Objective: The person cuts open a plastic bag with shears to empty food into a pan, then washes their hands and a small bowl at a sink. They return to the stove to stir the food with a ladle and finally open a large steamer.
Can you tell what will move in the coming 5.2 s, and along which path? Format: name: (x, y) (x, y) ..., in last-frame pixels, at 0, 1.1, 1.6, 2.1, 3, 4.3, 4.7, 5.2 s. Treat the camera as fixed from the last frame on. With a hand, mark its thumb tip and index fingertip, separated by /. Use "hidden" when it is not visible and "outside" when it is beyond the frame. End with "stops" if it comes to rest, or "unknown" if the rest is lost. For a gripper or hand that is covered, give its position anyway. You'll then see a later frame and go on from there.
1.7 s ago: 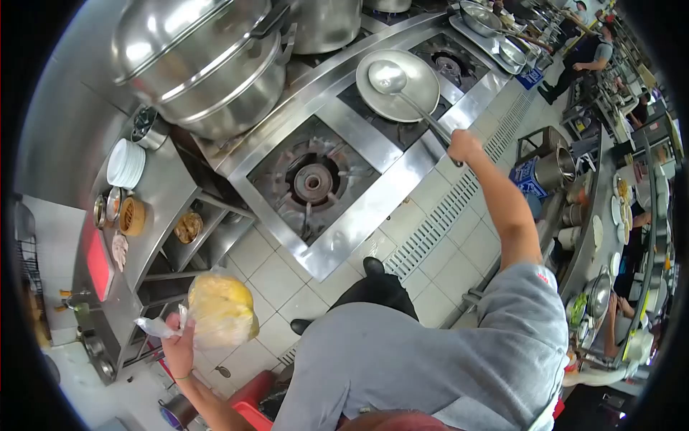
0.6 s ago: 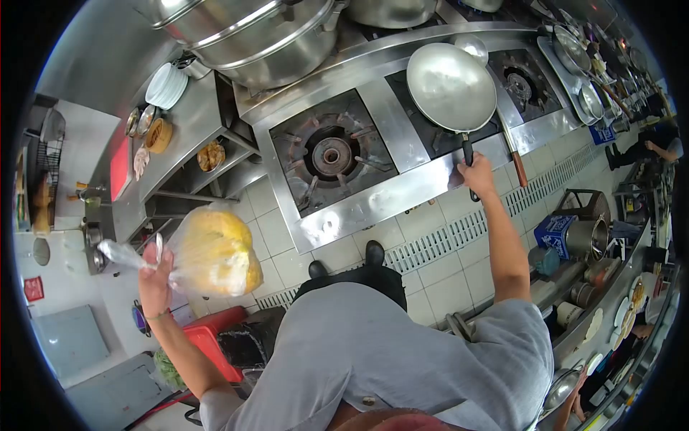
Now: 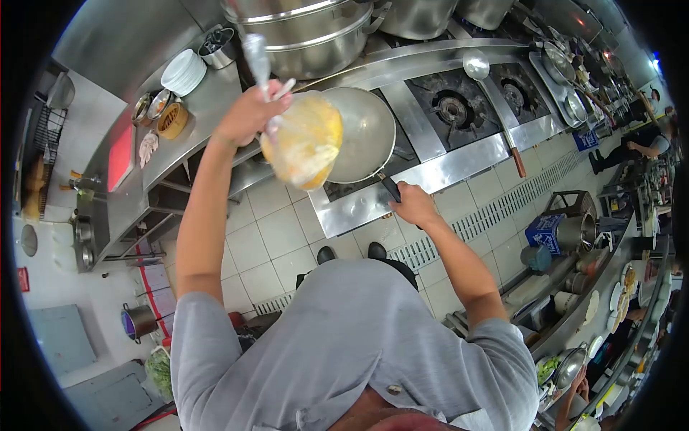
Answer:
clear plastic bag: (301, 140) (319, 111) (319, 111) (319, 111) (352, 131) (337, 139) (339, 137) (331, 123)
yellow plastic food bag: (307, 138) (320, 110) (320, 110) (320, 110) (353, 133) (337, 142) (337, 140) (333, 126)
kitchen shears: hidden (150, 60) (202, 49) (229, 70) (382, 205) (433, 156) (424, 149) (424, 149)
left hand: (290, 101)/(287, 102) (204, 173)/(208, 159) (155, 224)/(159, 222) (152, 175)/(156, 164) (344, 116)/(347, 116) (340, 117)/(340, 114) (343, 115)/(341, 113) (290, 96)/(289, 102)
right hand: (394, 204)/(402, 195) (168, 87)/(170, 84) (204, 43)/(207, 41) (164, 49)/(167, 46) (379, 232)/(411, 225) (430, 167)/(448, 170) (365, 133)/(373, 133) (404, 120)/(404, 120)

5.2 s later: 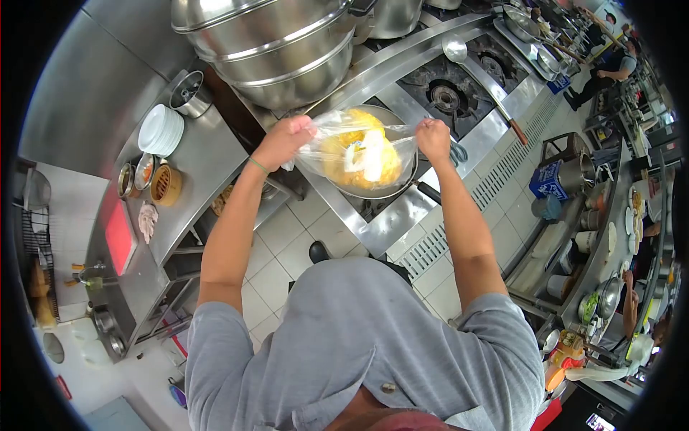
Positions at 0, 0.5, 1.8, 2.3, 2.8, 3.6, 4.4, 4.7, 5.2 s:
clear plastic bag: (357, 148) (348, 145) (323, 129) (220, 334) (293, 414) hidden hidden hidden hidden
yellow plastic food bag: (363, 151) (351, 152) (385, 147) (371, 151) (378, 140) (364, 151) (387, 140) (383, 148) (380, 146)
left hand: (314, 132)/(313, 137) (320, 112)/(319, 115) (294, 133)/(293, 121) (224, 341)/(218, 332) (304, 423)/(302, 427) (324, 240)/(296, 223) (383, 137)/(381, 138) (376, 125)/(378, 124) (373, 131)/(371, 130)
right hand: (423, 127)/(421, 125) (409, 144)/(412, 137) (409, 134)/(415, 107) (385, 159)/(377, 149) (383, 131)/(381, 119) (384, 143)/(381, 134) (461, 193)/(468, 187) (463, 166)/(471, 161) (468, 159)/(471, 152)

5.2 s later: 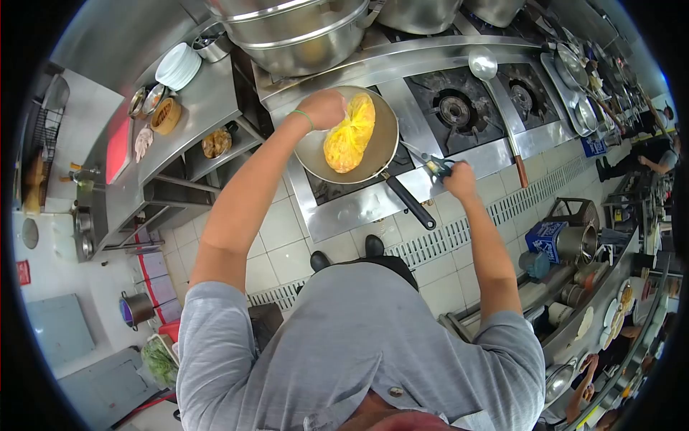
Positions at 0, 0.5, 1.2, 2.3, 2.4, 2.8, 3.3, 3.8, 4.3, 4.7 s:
yellow plastic food bag: (350, 134) (350, 143) (345, 152) (336, 145) stops
kitchen shears: (431, 163) (405, 136) (374, 145) (342, 137) (337, 137) (378, 136) (321, 155) (186, 110) hidden hidden
yellow plastic bag knot: hidden hidden hidden hidden hidden (276, 114) (198, 332) hidden hidden hidden
left hand: (336, 114)/(338, 114) (340, 123)/(346, 124) (350, 126)/(347, 129) (319, 111)/(317, 113) (322, 108)/(320, 111) (261, 107)/(268, 105) (191, 337)/(191, 336) (209, 321)/(206, 319) (189, 304)/(186, 302) (195, 285)/(196, 282)
right hand: (447, 178)/(454, 172) (432, 163)/(442, 128) (382, 170)/(407, 150) (339, 157)/(368, 143) (334, 155)/(363, 140) (378, 162)/(400, 159) (308, 187)/(311, 186) (163, 128)/(169, 135) (164, 51)/(172, 46) (185, 176)/(191, 168)

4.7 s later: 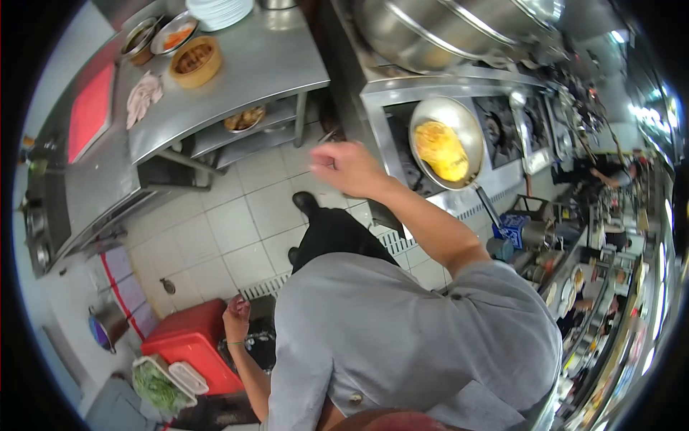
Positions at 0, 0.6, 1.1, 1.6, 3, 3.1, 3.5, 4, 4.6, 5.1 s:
yellow plastic food bag: (441, 151) (439, 149) (428, 142) (469, 142) (459, 149) (456, 147) (452, 147) (450, 147) (456, 150) (456, 149)
left hand: (246, 303)/(240, 297) (301, 300)/(293, 291) (358, 307)/(346, 300) (366, 292)/(353, 282) (452, 156)/(447, 130) (448, 148)/(447, 122) (445, 152)/(451, 120) (447, 151)/(454, 119) (453, 157)/(453, 129) (441, 167)/(456, 124)
right hand: (317, 163)/(318, 151) (454, 139)/(461, 138) (453, 124)/(453, 120) (474, 159)/(471, 155) (470, 171)/(467, 170) (469, 166)/(466, 166) (467, 157)/(465, 158) (465, 151)/(464, 151) (473, 159)/(473, 157) (475, 147)/(472, 148)

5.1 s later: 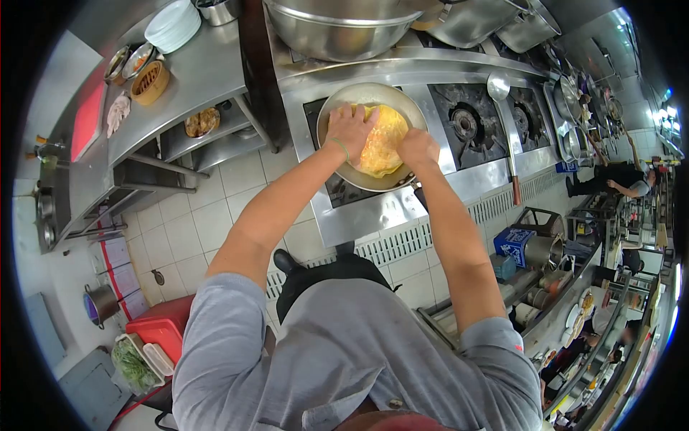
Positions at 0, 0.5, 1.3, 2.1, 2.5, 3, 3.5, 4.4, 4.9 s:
yellow plastic food bag: (380, 141) (379, 140) (370, 120) (384, 113) (392, 96) (224, 203) (214, 331) stops
left hand: (354, 164)/(373, 110) (353, 148)/(352, 116) (390, 104)/(385, 106) (374, 130)/(363, 133) (378, 106)/(365, 105) (207, 231)/(208, 226) (195, 400)/(193, 400) (70, 296)/(72, 293) (48, 254)/(49, 251)
right hand: (406, 137)/(408, 139) (392, 103)/(389, 108) (352, 141)/(378, 126) (387, 123)/(388, 114) (411, 110)/(408, 93) (232, 181)/(223, 172) (167, 374)/(158, 366) (73, 208)/(76, 205) (59, 174)/(62, 172)

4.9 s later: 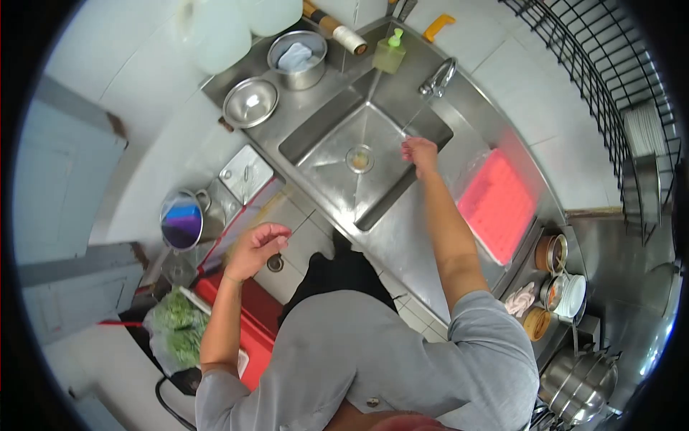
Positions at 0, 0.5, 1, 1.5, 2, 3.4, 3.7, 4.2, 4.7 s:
round metal sink strainer: (360, 159) (360, 159) (360, 159) (360, 159) (358, 158) outside outside (381, 365) (377, 153)
left hand: (284, 241)/(289, 234) (366, 123)/(365, 132) (434, 106)/(437, 119) (351, 85)/(355, 90) (259, 133)/(269, 135) (408, 336)/(408, 334) (401, 352)/(401, 346) (431, 122)/(430, 134) (403, 111)/(406, 117)
right hand: (409, 136)/(407, 136) (434, 99)/(437, 94) (427, 113)/(431, 122) (384, 147)/(388, 148) (370, 151)/(374, 148) outside outside (375, 370)/(369, 381) (382, 163)/(386, 165)

